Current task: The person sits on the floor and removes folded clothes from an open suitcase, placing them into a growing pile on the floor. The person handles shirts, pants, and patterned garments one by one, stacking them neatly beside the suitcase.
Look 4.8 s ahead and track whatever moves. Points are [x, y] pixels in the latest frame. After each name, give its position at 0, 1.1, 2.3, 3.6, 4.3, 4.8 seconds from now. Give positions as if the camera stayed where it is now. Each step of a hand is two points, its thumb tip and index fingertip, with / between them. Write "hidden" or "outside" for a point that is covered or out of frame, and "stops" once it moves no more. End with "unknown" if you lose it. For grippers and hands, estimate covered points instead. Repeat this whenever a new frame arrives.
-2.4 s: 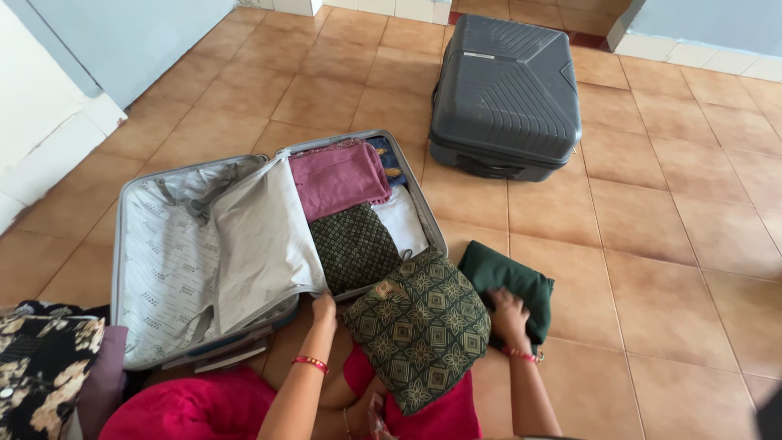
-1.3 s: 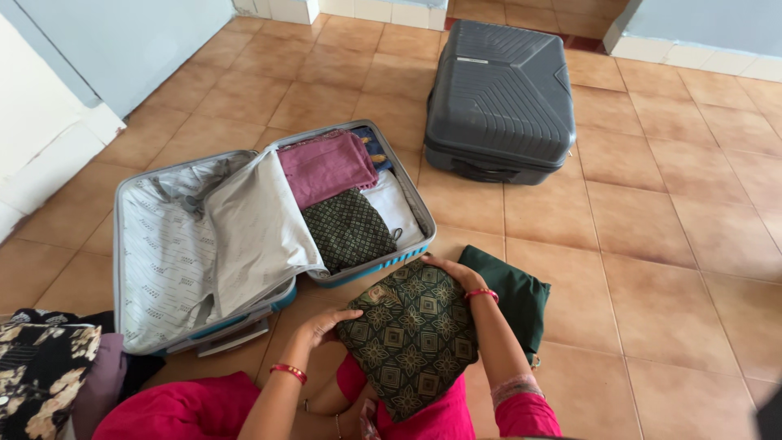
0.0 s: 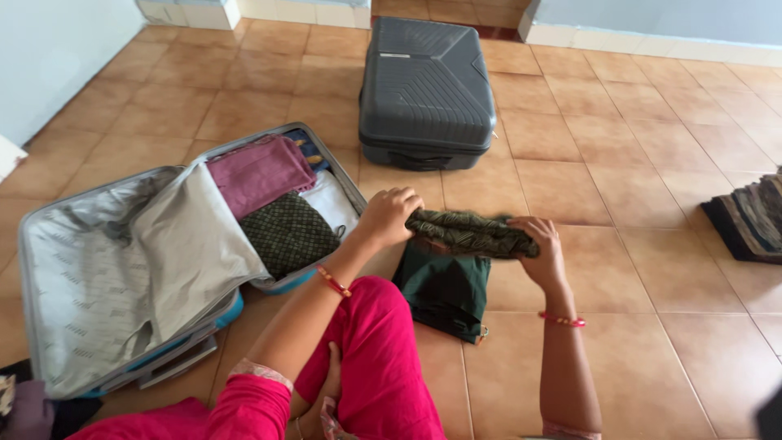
green garment with large gold diamond pattern: [472, 233] [451, 277] [425, 281] stops
green garment with small lattice pattern: [288, 235] [288, 235] [277, 225] [461, 237] [446, 269] [446, 269]
left hand: [409, 229]/[416, 213] [397, 287]/[396, 277] [221, 284]/[205, 281] [225, 292]/[215, 296] [226, 294]/[213, 302] [222, 297]/[211, 304]
right hand: [516, 253]/[512, 232] [410, 310]/[421, 278] [301, 215]/[304, 222] [467, 249]/[462, 243] [409, 263]/[415, 251] [278, 278]/[295, 277]

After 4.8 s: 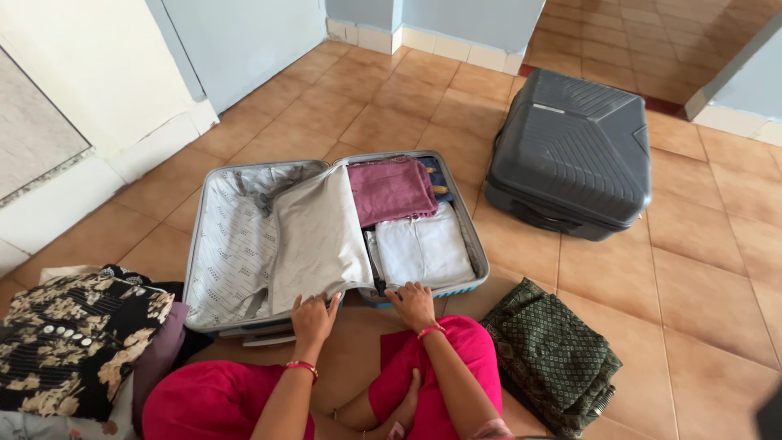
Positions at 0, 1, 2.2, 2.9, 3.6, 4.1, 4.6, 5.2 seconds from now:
folded white jeans: [422, 249] [426, 259] [310, 355] [343, 364] [415, 359] outside outside outside
left hand: [337, 295]/[324, 297] [331, 301]/[328, 301] [306, 320]/[330, 306] [329, 332]/[353, 322] [372, 342]/[390, 335] [381, 343]/[389, 336] [386, 347]/[391, 338] [328, 319]/[330, 306]
right hand: [386, 294]/[399, 297] [452, 245]/[465, 258] [296, 367]/[302, 318] [445, 322]/[433, 317] [472, 380]/[468, 367] outside outside [434, 294]/[441, 277]

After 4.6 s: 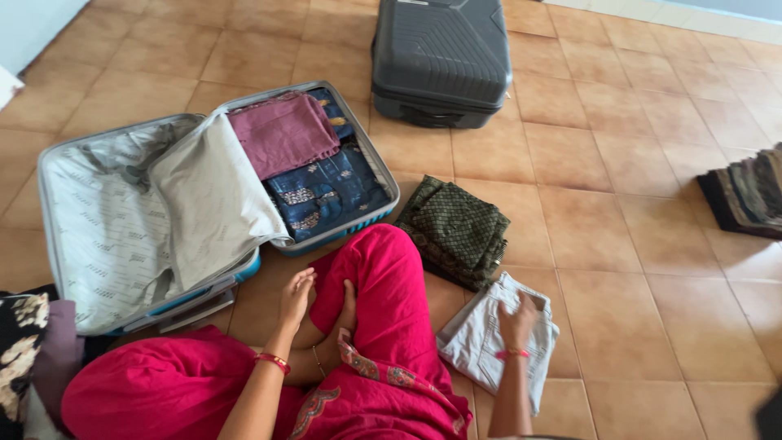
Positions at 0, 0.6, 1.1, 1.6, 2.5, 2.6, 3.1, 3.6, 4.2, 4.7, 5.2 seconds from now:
green garment with large gold diamond pattern: [444, 238] [444, 238] [444, 238] [444, 238] [444, 238] [444, 238] [444, 238] [444, 238] [454, 229] [528, 244] [541, 249]
plain dark green garment: hidden hidden hidden hidden hidden hidden hidden [419, 208] [453, 215] [480, 221] [496, 254]
green garment with small lattice pattern: [461, 225] [461, 225] [461, 225] [461, 225] [461, 225] [461, 225] [461, 225] [461, 225] [460, 220] [534, 234] [542, 237]
blue embroidered top: [325, 192] [325, 192] [320, 199] [324, 194] [333, 178] [337, 182] [371, 256] [367, 259] stops
left hand: [310, 276]/[313, 268] [239, 268]/[236, 255] [252, 265]/[234, 252] [252, 261]/[238, 253] [298, 261]/[302, 252] [312, 253]/[335, 247] [347, 266]/[341, 254] [345, 275]/[336, 261] [341, 276]/[335, 263] [336, 276]/[329, 265] [332, 269]/[329, 261]
right hand: [499, 297]/[520, 286] [341, 215]/[344, 198] [348, 180]/[369, 172] [352, 173]/[352, 179] [362, 168]/[354, 168] [367, 176]/[359, 173] [422, 268]/[418, 276] [435, 238]/[439, 213] [419, 244]/[428, 217] [491, 225]/[515, 211] [479, 216]/[515, 202]

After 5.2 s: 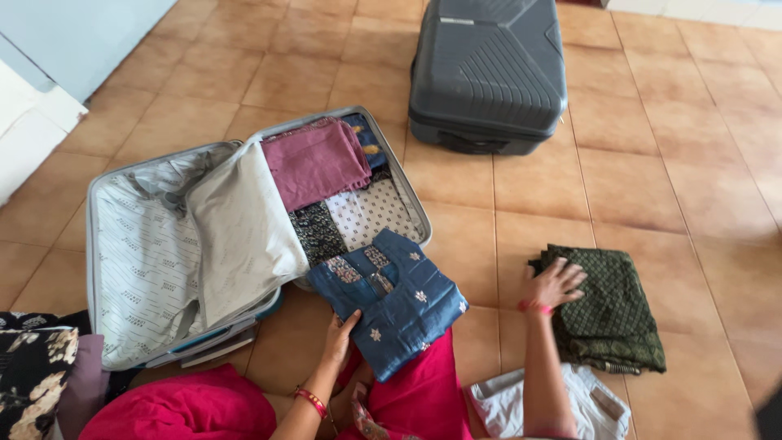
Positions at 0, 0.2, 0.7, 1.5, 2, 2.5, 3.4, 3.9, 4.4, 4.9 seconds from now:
open teal suitcase with grey lining: [255, 231] [255, 231] [242, 232] [233, 223] [233, 223] [233, 223] [220, 226] [228, 230] stops
blue embroidered top: [389, 302] [389, 299] [386, 304] [382, 304] [489, 247] [486, 256] stops
folded mauve garment: [315, 163] [315, 163] [315, 163] [315, 163] [315, 163] [315, 163] [315, 163] [315, 163] [315, 163] [295, 160]
left hand: [357, 311]/[354, 299] [356, 308]/[354, 299] [365, 318]/[360, 308] [370, 332]/[352, 306] [462, 255]/[444, 223] [455, 270]/[458, 245] [324, 277]/[314, 286] [326, 284]/[318, 297] [323, 231]/[317, 207] [324, 190]/[320, 169]
right hand: [523, 260]/[566, 249] [456, 255]/[458, 249] [418, 235]/[412, 234] [440, 287]/[438, 264] [540, 272]/[541, 255] [520, 282]/[525, 265] [353, 268]/[359, 260] [360, 264]/[363, 258] [365, 231]/[364, 228] [360, 234]/[360, 230]

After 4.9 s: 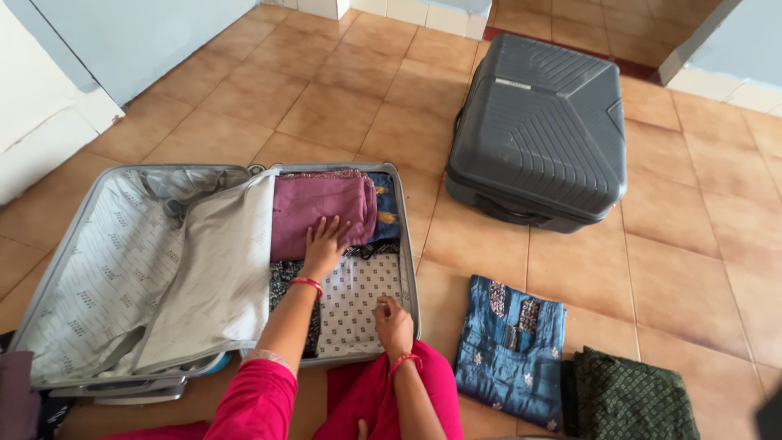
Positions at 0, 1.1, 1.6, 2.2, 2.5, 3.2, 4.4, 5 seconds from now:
open teal suitcase with grey lining: [235, 266] [235, 266] [235, 266] [235, 266] [235, 266] [250, 274] [201, 247] [135, 265]
folded mauve garment: [323, 214] [396, 326] [391, 373] outside outside outside [416, 430] [403, 341]
left hand: [348, 244]/[348, 221] [426, 368]/[430, 333] [337, 373]/[335, 352] outside/[364, 407] outside/[365, 406] [231, 350]/[159, 392] [254, 354]/[237, 338] [221, 375]/[200, 360]
right hand: [380, 306]/[380, 300] [444, 323]/[425, 300] [454, 352]/[426, 332] outside/[488, 430] outside/[472, 434] outside/[464, 420] [460, 413]/[450, 411] [423, 325]/[432, 298]

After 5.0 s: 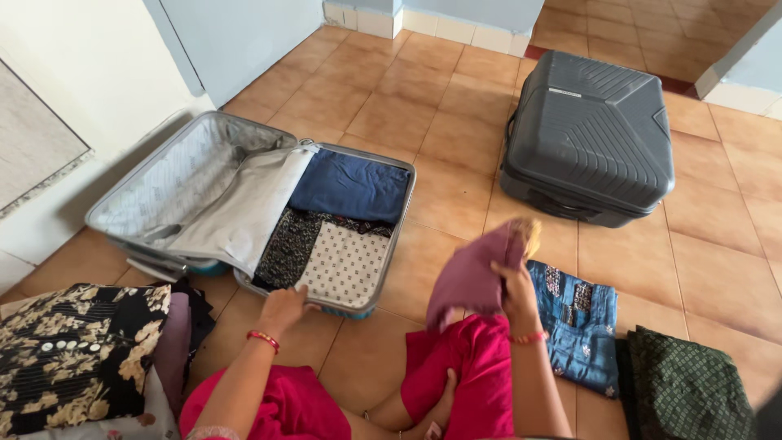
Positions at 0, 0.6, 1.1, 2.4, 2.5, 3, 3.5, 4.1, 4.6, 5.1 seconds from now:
folded mauve garment: [479, 275] [457, 246] stops
plain blue garment: [351, 186] [351, 186] [351, 186] [351, 186] [351, 186] [351, 189] [346, 188] [323, 231] [300, 254] [385, 327]
left hand: [318, 307]/[300, 295] [329, 312]/[317, 290] [329, 310]/[313, 310] [295, 297]/[294, 301] [297, 293]/[295, 296] [317, 270]/[308, 270] [331, 259]/[338, 263] [302, 257]/[320, 252] [269, 260]/[281, 253] [381, 307]/[391, 313]
right hand: [495, 264]/[500, 246] [456, 261]/[451, 271] [445, 271]/[442, 274] [342, 309]/[343, 302] [345, 302]/[344, 295] [387, 231]/[378, 214] [391, 213]/[383, 209] [339, 287]/[329, 280] [336, 300]/[326, 294] [432, 299]/[429, 227]

